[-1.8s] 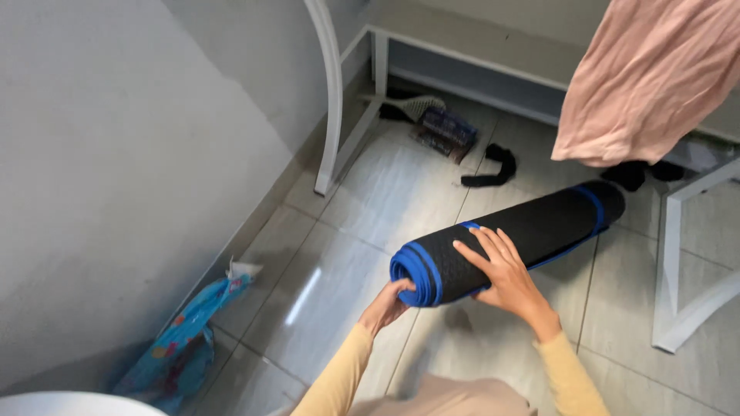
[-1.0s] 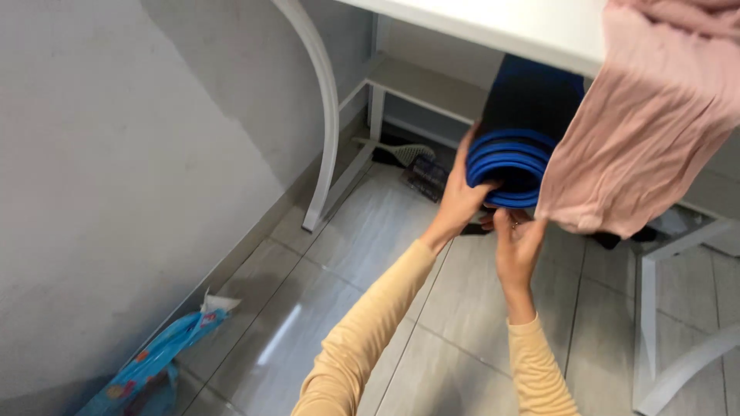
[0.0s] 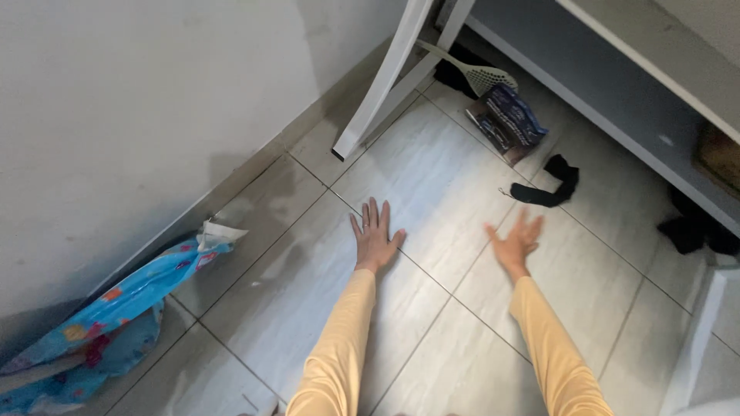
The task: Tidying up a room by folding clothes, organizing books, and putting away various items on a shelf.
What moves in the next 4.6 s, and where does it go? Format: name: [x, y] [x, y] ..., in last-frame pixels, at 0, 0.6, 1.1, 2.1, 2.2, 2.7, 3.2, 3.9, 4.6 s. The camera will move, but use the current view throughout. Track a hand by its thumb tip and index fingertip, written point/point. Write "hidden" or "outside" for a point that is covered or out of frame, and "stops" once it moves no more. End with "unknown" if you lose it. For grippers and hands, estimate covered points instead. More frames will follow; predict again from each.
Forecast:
black sock: [555, 193] [533, 160] [478, 247] hidden hidden hidden hidden hidden hidden
dark blue printed pouch: [506, 122] [473, 135] [427, 271] hidden hidden hidden hidden hidden hidden
left hand: [405, 231]/[383, 201] [406, 239]/[390, 206] [385, 247]/[378, 220] unknown
right hand: [487, 225]/[530, 205] [473, 177]/[487, 165] [450, 305]/[444, 287] unknown

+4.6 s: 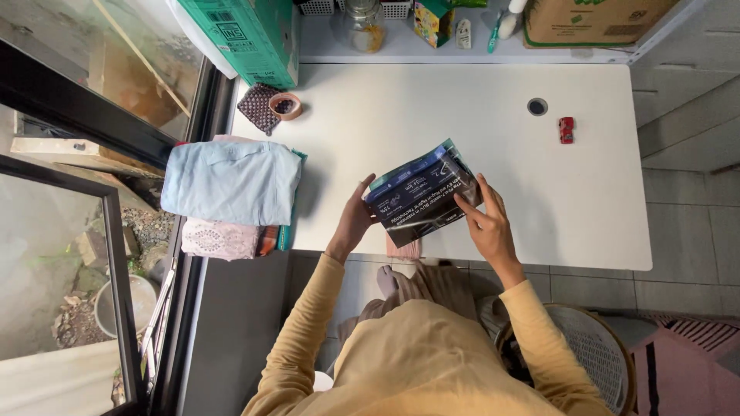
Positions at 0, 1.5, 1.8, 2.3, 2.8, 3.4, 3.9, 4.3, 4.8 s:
dark blue printed pouch: [422, 193] [512, 178] stops
pink scarf: [404, 247] [313, 146] [167, 148] [174, 158] [187, 148] stops
black cloth with studs: hidden hidden hidden outside outside outside [346, 151] [360, 143] [361, 151]
left hand: [366, 188]/[379, 176] [274, 162]/[274, 149] [156, 177]/[121, 159] [224, 151]/[189, 141] outside outside [327, 120]/[344, 104] [328, 133]/[327, 121] [330, 136]/[327, 136]
right hand: [470, 210]/[455, 194] [451, 181]/[457, 166] [439, 171]/[440, 159] [386, 135]/[385, 130] [340, 100]/[338, 95] [352, 110]/[350, 115] [354, 136]/[349, 113] [377, 134]/[380, 133] [375, 138]/[386, 135]

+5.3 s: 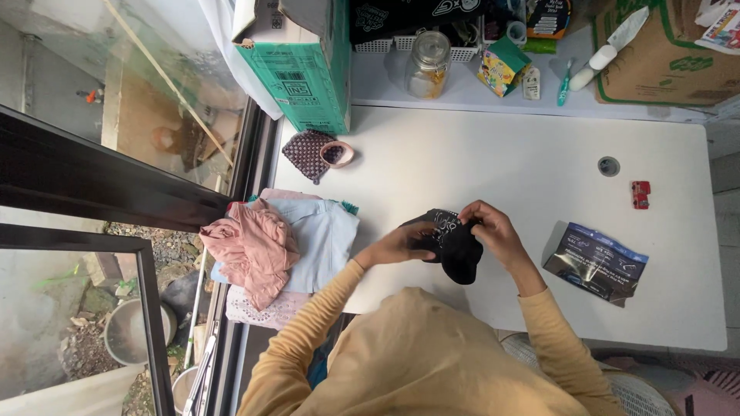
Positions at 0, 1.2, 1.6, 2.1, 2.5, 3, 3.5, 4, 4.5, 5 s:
black cloth with studs: [451, 242] [438, 239] [452, 224] [410, 200] [443, 198] [513, 230] [592, 219] [555, 209] [543, 217] [630, 209]
small red and white carton: [721, 25] [721, 25] [721, 25] [721, 25] [721, 25] [721, 25] [721, 25] outside [696, 131] [667, 202]
left hand: [430, 253]/[436, 226] [420, 277]/[425, 227] [439, 291]/[453, 262] [404, 213]/[400, 204] [446, 231]/[427, 225] [503, 231]/[496, 203] [585, 211]/[574, 194] [545, 203]/[526, 198] [542, 211]/[515, 180] [659, 236]/[715, 180]
right hand: [471, 231]/[461, 222] [443, 230]/[435, 221] [464, 192]/[454, 174] [442, 217]/[426, 218] [461, 211]/[438, 207] [538, 229]/[519, 230] [605, 205]/[614, 225] [707, 16]/outside outside/[708, 137] outside/[703, 183]

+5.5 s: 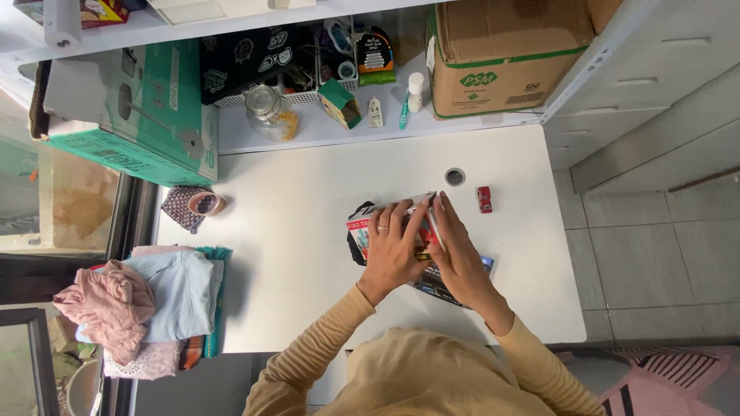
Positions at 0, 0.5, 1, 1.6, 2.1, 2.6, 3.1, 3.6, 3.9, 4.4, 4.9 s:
black cloth with studs: [358, 235] [358, 235] [358, 235] [358, 235] [358, 235] [358, 235] [358, 235] [369, 237] [404, 173] [508, 17] [504, 7]
small red and white carton: [393, 229] [399, 235] [396, 235] [392, 227] [411, 219] [490, 94] [555, 20] [570, 4] stops
left hand: [431, 249]/[423, 200] [429, 255]/[410, 207] [434, 258]/[403, 209] [424, 244]/[405, 207] [396, 211]/[384, 184] [397, 186]/[380, 166] [328, 233]/[311, 232] [370, 239]/[358, 233] [399, 177]/[392, 168] [490, 11]/[475, 2] [436, 45]/[435, 36]
right hand: [432, 242]/[440, 200] [427, 248]/[426, 207] [436, 239]/[427, 208] [414, 250]/[415, 205] [437, 263]/[446, 196] [490, 141]/[524, 98] [541, 37]/[602, 15] [390, 258]/[389, 239] [420, 197]/[425, 171] [514, 32]/[527, 11] [486, 76]/[500, 50]

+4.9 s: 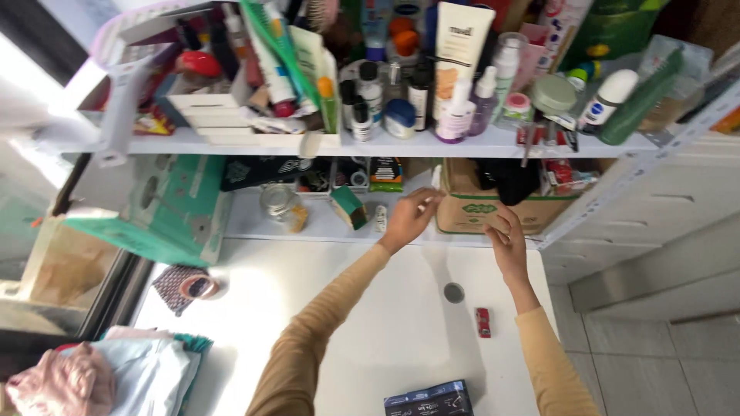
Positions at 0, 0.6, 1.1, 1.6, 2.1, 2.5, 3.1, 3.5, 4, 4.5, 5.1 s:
magenta paper bag: hidden [129, 29] [79, 48] [63, 21] outside outside outside outside outside stops
white and purple mosquito racket: [127, 75] [127, 75] [85, 86] [82, 89] [61, 85] [42, 82] [42, 82] [42, 82] outside outside outside
flat red and yellow box: [150, 116] [150, 116] [150, 116] [150, 116] [150, 116] [150, 116] [150, 116] [150, 116] [154, 101] [153, 101] [206, 100]
orange-brown lotion tube: hidden hidden [190, 98] [190, 98] [190, 98] [190, 98] [190, 98] [190, 98] [190, 98] [199, 96] [209, 79]
left hand: [437, 200]/[437, 190] [145, 164]/[97, 145] [140, 165]/[111, 134] [129, 179]/[123, 151] outside/[5, 110] outside outside [23, 104]/outside [144, 131]/[134, 117] [77, 129]/[79, 112] [143, 106]/[159, 102]
right hand: [483, 228]/[496, 206] [353, 234]/[347, 223] [160, 68]/[123, 25] outside [124, 208]/[90, 201] [139, 235]/[103, 225] [156, 231]/[129, 217] [146, 215]/[125, 184] [107, 170]/[88, 136] [196, 128]/[191, 106] [193, 27]/[201, 25]

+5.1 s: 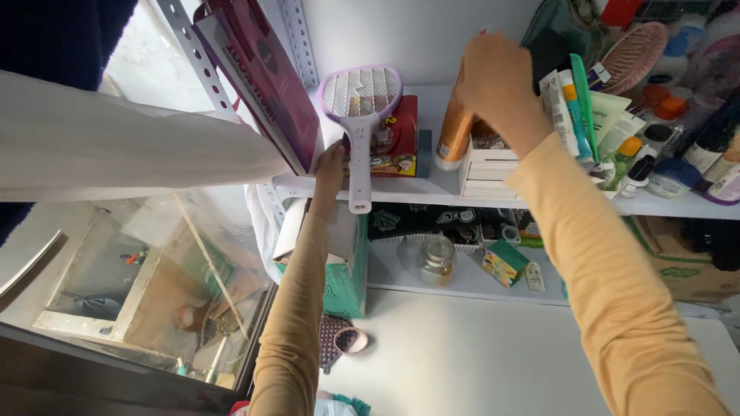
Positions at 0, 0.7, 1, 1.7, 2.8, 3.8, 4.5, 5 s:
white and purple mosquito racket: [361, 121] [361, 121] [361, 121] [361, 121] [406, 116] [447, 114] stops
flat red and yellow box: [387, 141] [413, 154] [415, 148] [418, 141] stops
orange-brown lotion tube: [456, 125] [446, 87] [455, 72] [456, 82] [469, 64] stops
white tube with dark red cap: [560, 113] [560, 113] [560, 113] [560, 113] [560, 113] [560, 113] [560, 113] [565, 92]
left hand: [338, 143]/[343, 140] [366, 158]/[367, 149] [368, 156]/[365, 146] [355, 167]/[356, 161] [413, 180]/[419, 162] [556, 193]/[553, 145] [563, 199]/[553, 148] [609, 182]/[605, 173]
right hand: [466, 76]/[474, 75] [449, 20]/[452, 13] [456, 34]/[456, 27] [470, 42]/[457, 39] [502, 111]/[500, 93] [641, 228]/[660, 188] [626, 147]/[651, 137] [578, 97]/[596, 93]

